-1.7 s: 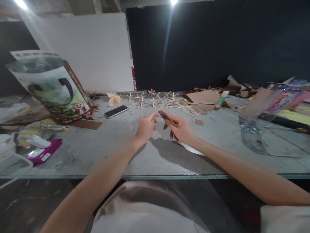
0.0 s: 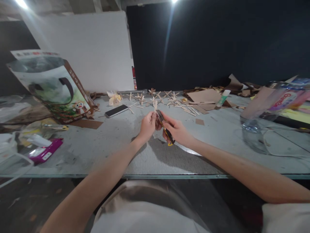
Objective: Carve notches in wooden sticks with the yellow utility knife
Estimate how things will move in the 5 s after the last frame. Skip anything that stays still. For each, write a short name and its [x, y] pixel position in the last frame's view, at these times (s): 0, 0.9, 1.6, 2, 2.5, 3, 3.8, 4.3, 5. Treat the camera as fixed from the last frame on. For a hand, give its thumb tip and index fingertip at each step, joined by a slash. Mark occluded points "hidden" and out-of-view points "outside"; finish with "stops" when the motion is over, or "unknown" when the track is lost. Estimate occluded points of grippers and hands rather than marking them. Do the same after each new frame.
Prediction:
yellow and black utility knife: [166, 128] [166, 128] [168, 123] [174, 118] [174, 118] [172, 117] [171, 118] [175, 115] [175, 114]
flat wooden craft stick: [155, 109] [156, 109] [154, 109] [161, 111] [163, 113] [163, 114] [162, 115] [160, 111] [159, 111]
left hand: [157, 110]/[157, 119] [156, 112]/[158, 118] [156, 111]/[157, 118] [160, 116]/[162, 121] [161, 119]/[164, 123] [163, 119]/[165, 124] [164, 118]/[165, 123] [161, 114]/[163, 117] [162, 114]/[160, 115]
right hand: [160, 122]/[157, 112] [161, 122]/[155, 114] [164, 117]/[160, 112] [164, 115]/[163, 116] [165, 116]/[163, 116] [165, 115]/[164, 117] [164, 116]/[164, 118] [167, 113]/[166, 117] [167, 112]/[170, 114]

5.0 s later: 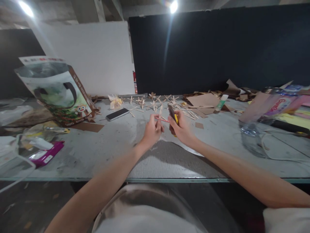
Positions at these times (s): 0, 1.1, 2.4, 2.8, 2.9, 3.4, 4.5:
yellow and black utility knife: [175, 118] [169, 127] [171, 125] [180, 118] stops
flat wooden craft stick: [160, 115] [157, 114] [156, 116] [158, 120] [158, 120] [157, 116] [162, 121]
left hand: [162, 118]/[161, 118] [160, 118]/[157, 119] [160, 115]/[158, 119] [163, 119]/[163, 123] [164, 119]/[163, 123] [161, 113]/[160, 122] [169, 122]/[167, 114]
right hand: [167, 116]/[170, 118] [163, 124]/[165, 130] [165, 120]/[169, 128] [170, 115]/[172, 116] [169, 116]/[173, 119] [166, 117]/[173, 124] [168, 120]/[169, 118]

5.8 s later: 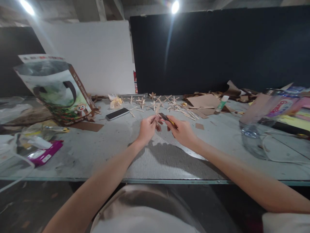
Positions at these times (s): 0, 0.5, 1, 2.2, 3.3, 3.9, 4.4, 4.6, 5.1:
yellow and black utility knife: [172, 123] [172, 123] [170, 124] [169, 128] [175, 122] [176, 121] [171, 125] [168, 133] [169, 137]
flat wooden craft stick: [157, 114] [157, 115] [159, 114] [159, 114] [156, 114] [163, 122] [158, 114] [151, 112] [149, 114]
left hand: [161, 114]/[161, 122] [161, 115]/[161, 124] [161, 115]/[162, 124] [160, 116]/[161, 125] [160, 113]/[161, 120] [167, 123]/[166, 132] [162, 116]/[162, 120] [155, 114]/[154, 115] [150, 116]/[151, 118]
right hand: [166, 122]/[164, 124] [166, 122]/[163, 122] [168, 122]/[163, 117] [162, 123]/[165, 129] [166, 120]/[171, 124] [167, 120]/[171, 124] [167, 126]/[170, 129] [163, 135]/[168, 136] [164, 118]/[167, 120]

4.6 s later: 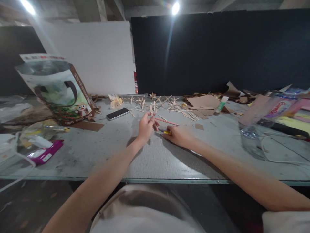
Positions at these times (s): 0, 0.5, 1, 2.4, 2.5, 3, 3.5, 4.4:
flat wooden craft stick: [152, 113] [149, 114] [148, 114] [154, 114] [154, 114] [155, 114] [156, 115] [158, 120]
left hand: [155, 114]/[155, 116] [151, 116]/[151, 118] [154, 117]/[151, 117] [158, 118]/[156, 119] [158, 118]/[157, 119] [158, 120]/[158, 117] [157, 121]/[160, 118] [158, 126]/[161, 123]
right hand: [163, 135]/[168, 136] [164, 118]/[168, 121] [157, 115]/[159, 114] [159, 120]/[163, 125] [159, 120]/[164, 125] [159, 121]/[158, 124] [159, 119]/[163, 129] [159, 121]/[162, 129]

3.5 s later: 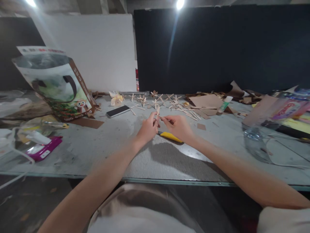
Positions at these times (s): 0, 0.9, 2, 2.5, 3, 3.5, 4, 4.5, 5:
flat wooden craft stick: [157, 114] [159, 118] [159, 118] [158, 120] [159, 121] [159, 121] [159, 121] [146, 115] [149, 107]
left hand: [158, 120]/[161, 116] [159, 125]/[163, 122] [157, 124]/[161, 116] [158, 126]/[162, 110] [157, 125]/[165, 116] [157, 126]/[166, 116] [157, 125]/[166, 114] [149, 119]/[150, 111] [155, 110]/[150, 113]
right hand: [161, 118]/[164, 128] [161, 120]/[163, 128] [160, 122]/[164, 131] [160, 122]/[165, 131] [162, 122]/[166, 130] [164, 121]/[168, 129] [165, 121]/[171, 129] [165, 118]/[171, 127] [159, 137]/[162, 133]

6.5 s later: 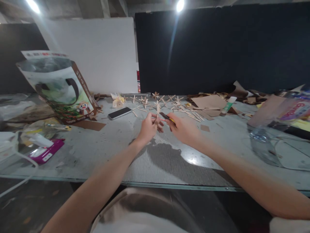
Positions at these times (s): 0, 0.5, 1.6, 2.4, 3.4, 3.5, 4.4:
yellow and black utility knife: [171, 121] [171, 120] [173, 130] [173, 127] [173, 124] [173, 124] [172, 134]
flat wooden craft stick: [158, 111] [159, 111] [159, 115] [159, 118] [159, 111] stops
right hand: [167, 121]/[169, 125] [168, 121]/[165, 119] [164, 122]/[164, 128] [167, 123]/[164, 129] [166, 121]/[165, 127] [165, 121]/[165, 127] [160, 123]/[163, 129]

